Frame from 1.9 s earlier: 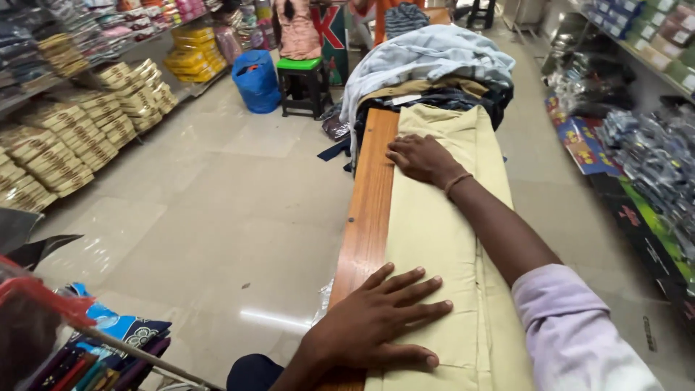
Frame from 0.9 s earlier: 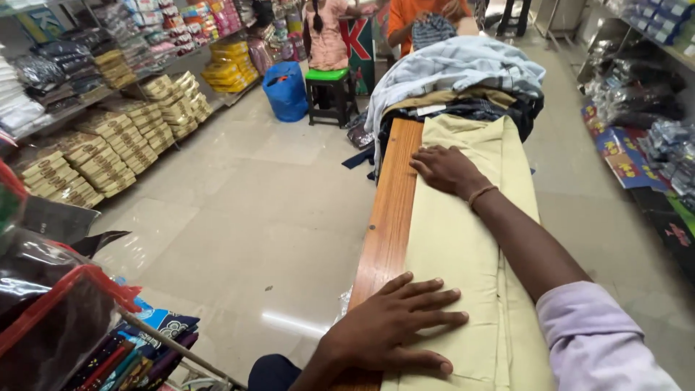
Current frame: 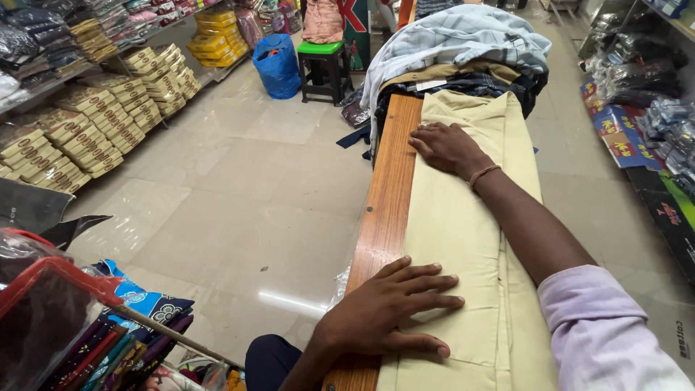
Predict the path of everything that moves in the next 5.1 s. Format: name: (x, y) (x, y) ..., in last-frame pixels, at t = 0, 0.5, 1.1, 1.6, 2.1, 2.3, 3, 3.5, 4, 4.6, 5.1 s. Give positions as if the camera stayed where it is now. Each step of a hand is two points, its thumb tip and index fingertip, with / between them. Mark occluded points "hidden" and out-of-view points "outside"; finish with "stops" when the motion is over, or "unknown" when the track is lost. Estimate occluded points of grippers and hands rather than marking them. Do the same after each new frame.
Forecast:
left hand: (445, 354)/(461, 303) (444, 355)/(459, 303) (445, 350)/(461, 299) (447, 349)/(461, 300) (449, 345)/(457, 308) (446, 346)/(455, 307) (449, 351)/(461, 305) (439, 366)/(455, 320) (441, 362)/(452, 317) (431, 365)/(449, 329) (441, 366)/(449, 324)
right hand: (415, 144)/(414, 135) (417, 147)/(415, 138) (417, 142)/(418, 135) (419, 137)/(423, 133) (467, 57)/(467, 65) (440, 107)/(444, 111) (419, 148)/(423, 138) (404, 159)/(410, 133) (408, 147)/(416, 123) (405, 142)/(416, 115) (413, 247)/(407, 212)

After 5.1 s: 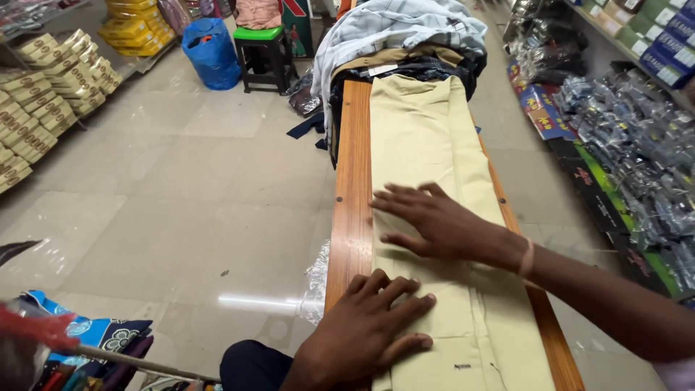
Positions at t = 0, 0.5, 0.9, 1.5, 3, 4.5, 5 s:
pale yellow button-up shirt: (437, 204) (437, 204) (437, 204) (437, 204) (437, 204) (431, 219) (432, 215)
left hand: (429, 341)/(429, 300) (427, 344)/(432, 308) (427, 346)/(437, 313) (421, 350)/(437, 325) (428, 353)/(418, 324) (392, 354)/(403, 350) (401, 364)/(403, 352)
right hand: (386, 232)/(376, 198) (381, 191)/(369, 165) (377, 150)/(372, 131) (369, 129)/(374, 107) outside/(445, 378) outside/(456, 356) outside/(461, 358)

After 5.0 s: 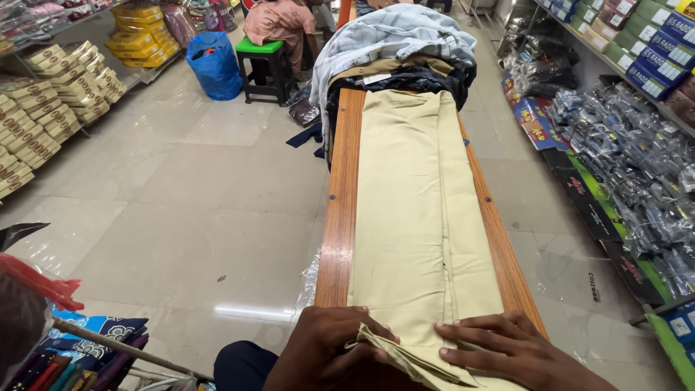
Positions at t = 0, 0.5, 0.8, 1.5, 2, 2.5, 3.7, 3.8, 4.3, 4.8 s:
pale yellow button-up shirt: (419, 215) (418, 216) (419, 217) (418, 216) (420, 224) (418, 223) (405, 238) (418, 217) (413, 200) (404, 205)
left hand: (385, 348)/(387, 338) (391, 375)/(397, 356) (388, 369)/(396, 353) (390, 371)/(393, 359) (384, 390)/(397, 361) (387, 377)/(395, 362) (396, 346)/(390, 325) (398, 280)/(395, 263) (384, 170)/(371, 161) (423, 258)/(413, 217)
right hand: (479, 386)/(445, 349) (476, 389)/(443, 355) (475, 385)/(448, 354) (477, 387)/(452, 358) outside/(451, 366) outside/(447, 361) (574, 327)/(567, 289) (560, 288)/(568, 247) (459, 170)/(444, 168) (415, 222)/(406, 197)

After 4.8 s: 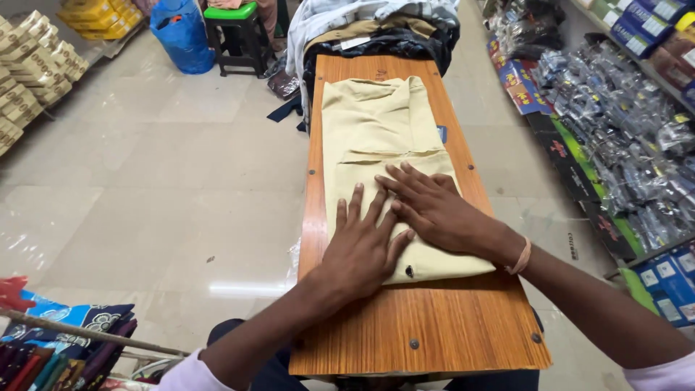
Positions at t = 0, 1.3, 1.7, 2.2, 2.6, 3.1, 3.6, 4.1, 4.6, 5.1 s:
left hand: (409, 233)/(399, 190) (382, 183)/(361, 153) (398, 224)/(376, 174) (396, 235)/(367, 181) (389, 237)/(368, 182) (387, 236)/(361, 186) stops
right hand: (400, 195)/(390, 170) (389, 245)/(384, 195) (390, 246)/(386, 191) (387, 248)/(389, 189) (389, 245)/(390, 189) (395, 238)/(402, 187) (398, 234)/(404, 184) (401, 230)/(403, 187) (405, 226)/(402, 181) (406, 182)/(409, 139)

